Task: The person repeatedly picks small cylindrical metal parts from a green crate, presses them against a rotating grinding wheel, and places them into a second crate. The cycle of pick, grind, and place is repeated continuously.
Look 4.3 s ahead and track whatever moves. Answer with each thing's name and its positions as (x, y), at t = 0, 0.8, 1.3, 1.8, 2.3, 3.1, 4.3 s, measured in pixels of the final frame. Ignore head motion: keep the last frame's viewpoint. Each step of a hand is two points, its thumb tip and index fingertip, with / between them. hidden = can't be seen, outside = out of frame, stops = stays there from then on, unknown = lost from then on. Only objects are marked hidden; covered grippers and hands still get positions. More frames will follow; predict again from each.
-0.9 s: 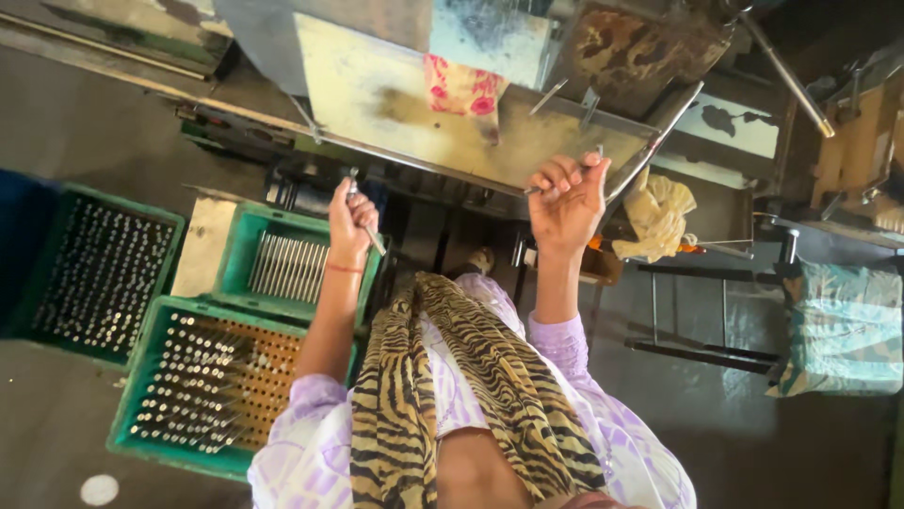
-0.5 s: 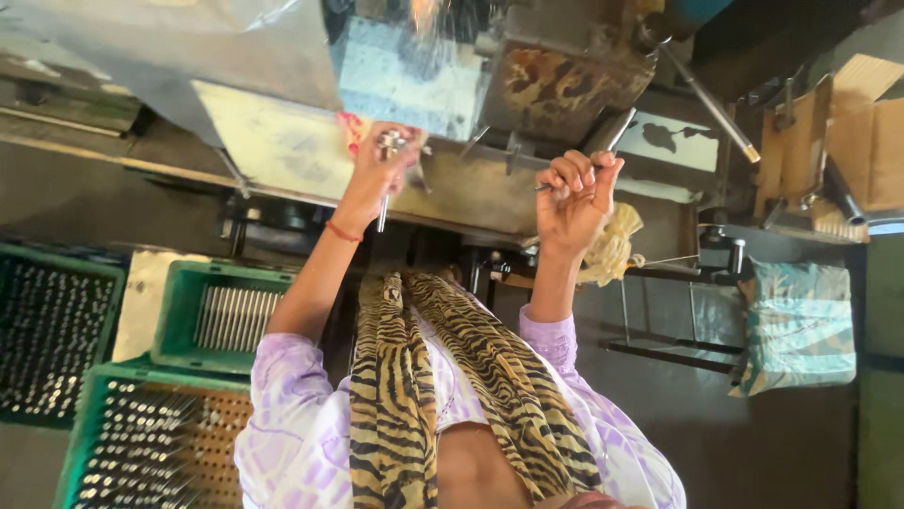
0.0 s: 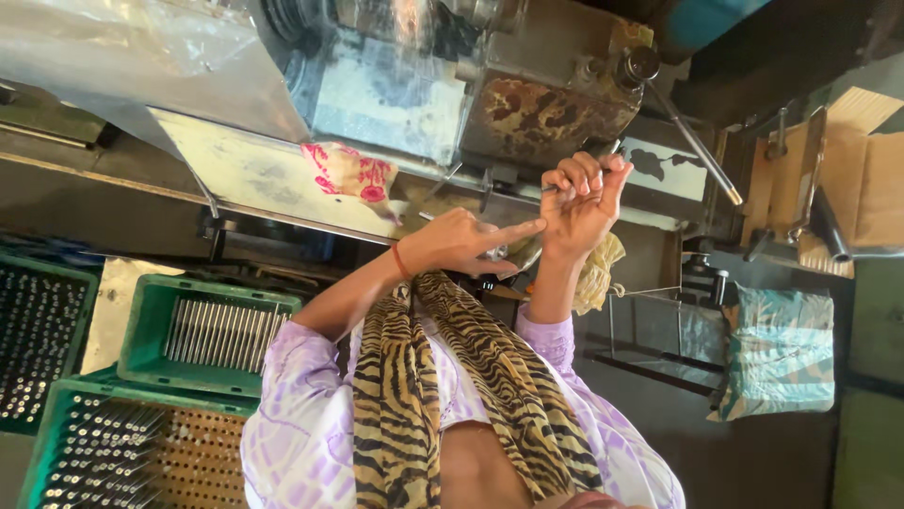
steel rod: (389, 209) (481, 148) (417, 37) (416, 26) (423, 10) outside outside
long metal lever handle: (695, 144) (695, 144) (692, 128) (688, 116) (687, 115) (689, 114) (702, 137)
left hand: (512, 272)/(539, 223) (498, 153)/(488, 131) outside outside outside outside outside
right hand: (632, 169)/(617, 172) (647, 157)/(626, 161) (731, 130)/(729, 157) (736, 122)/(728, 159) (737, 125)/(724, 162) (733, 122)/(720, 157) (612, 280)/(608, 279)

